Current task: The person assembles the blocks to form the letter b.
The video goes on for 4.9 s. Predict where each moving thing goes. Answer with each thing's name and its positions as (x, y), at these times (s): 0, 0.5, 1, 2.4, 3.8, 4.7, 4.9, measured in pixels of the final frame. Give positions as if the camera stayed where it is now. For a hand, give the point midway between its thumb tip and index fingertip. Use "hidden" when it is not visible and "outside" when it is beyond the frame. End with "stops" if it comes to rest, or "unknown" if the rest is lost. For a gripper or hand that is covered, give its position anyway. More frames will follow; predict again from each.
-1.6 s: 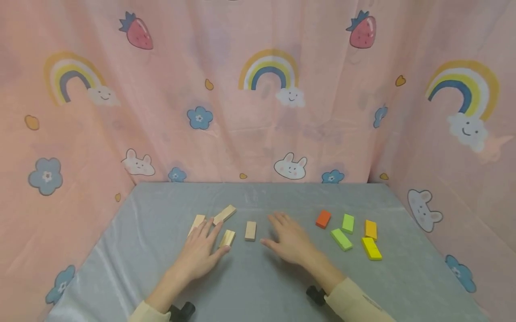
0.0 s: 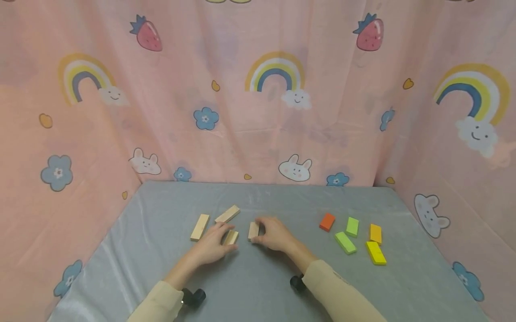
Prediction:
plain wooden block: (253, 231) (255, 232) (261, 237) (261, 270) stops
plain wooden block: (231, 239) (231, 240) (231, 240) (231, 240) (232, 240) (239, 240) (245, 240)
left hand: (244, 235) (243, 238) (244, 240) (243, 240) (244, 241) (250, 239) (256, 240)
right hand: (261, 230) (262, 231) (268, 236) (268, 270) stops

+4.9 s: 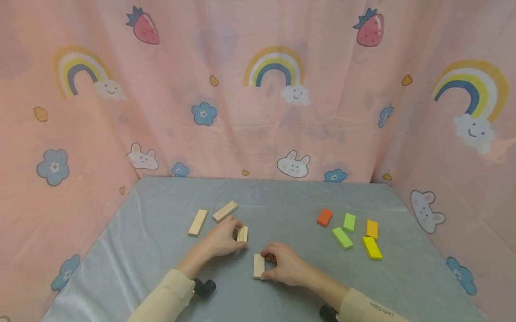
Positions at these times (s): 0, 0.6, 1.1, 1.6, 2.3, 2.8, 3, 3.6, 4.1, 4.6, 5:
plain wooden block: (243, 235) (253, 237) (257, 240) (258, 242) stops
left hand: (254, 235) (263, 237) stops

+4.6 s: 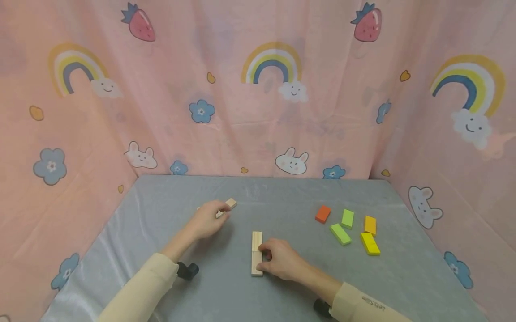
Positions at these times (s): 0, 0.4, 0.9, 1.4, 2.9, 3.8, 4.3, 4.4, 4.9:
plain wooden block: (197, 220) (198, 220) (198, 220) (197, 220) (201, 220) (214, 213) (234, 215) (238, 216) (246, 214)
left hand: (239, 212) (223, 206) (213, 210) (209, 214) (213, 219) (227, 213) (246, 214) (249, 215) (259, 212)

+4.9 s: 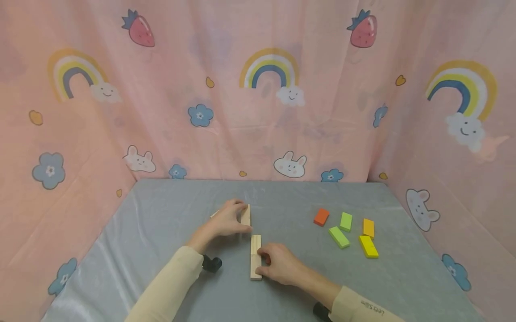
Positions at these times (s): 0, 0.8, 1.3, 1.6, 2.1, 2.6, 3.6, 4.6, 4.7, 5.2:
plain wooden block: (245, 217) (254, 221) stops
left hand: (258, 216) (266, 220) (266, 219) (267, 219) (267, 219) (257, 211) (235, 208) (238, 214) stops

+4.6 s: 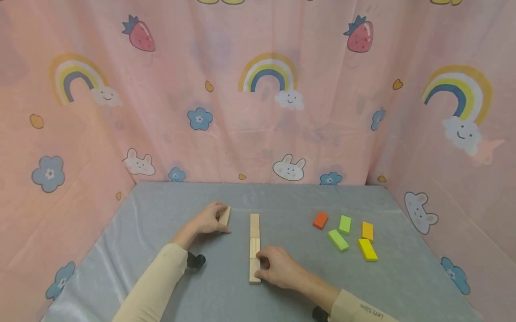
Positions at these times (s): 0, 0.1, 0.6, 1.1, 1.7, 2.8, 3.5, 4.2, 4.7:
plain wooden block: (225, 216) (225, 216) (225, 217) (228, 214) (237, 208) (253, 200) (254, 204) stops
left hand: (237, 217) (237, 217) (237, 217) (240, 214) (249, 208) (263, 199) stops

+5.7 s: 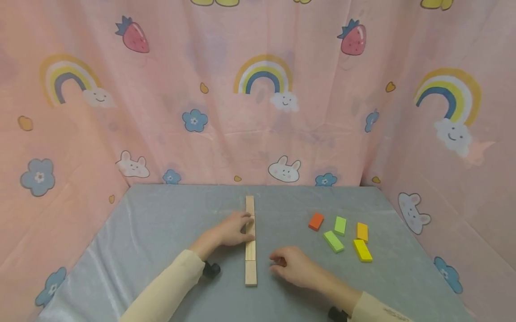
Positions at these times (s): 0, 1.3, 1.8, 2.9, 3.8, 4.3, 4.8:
light green block: (334, 241) (333, 241) (334, 240) (305, 232) (279, 227) (268, 229) (265, 232)
left hand: (261, 227) (260, 237) stops
right hand: (277, 265) (341, 239) (342, 244) (315, 234) (290, 228) (279, 230) (276, 231)

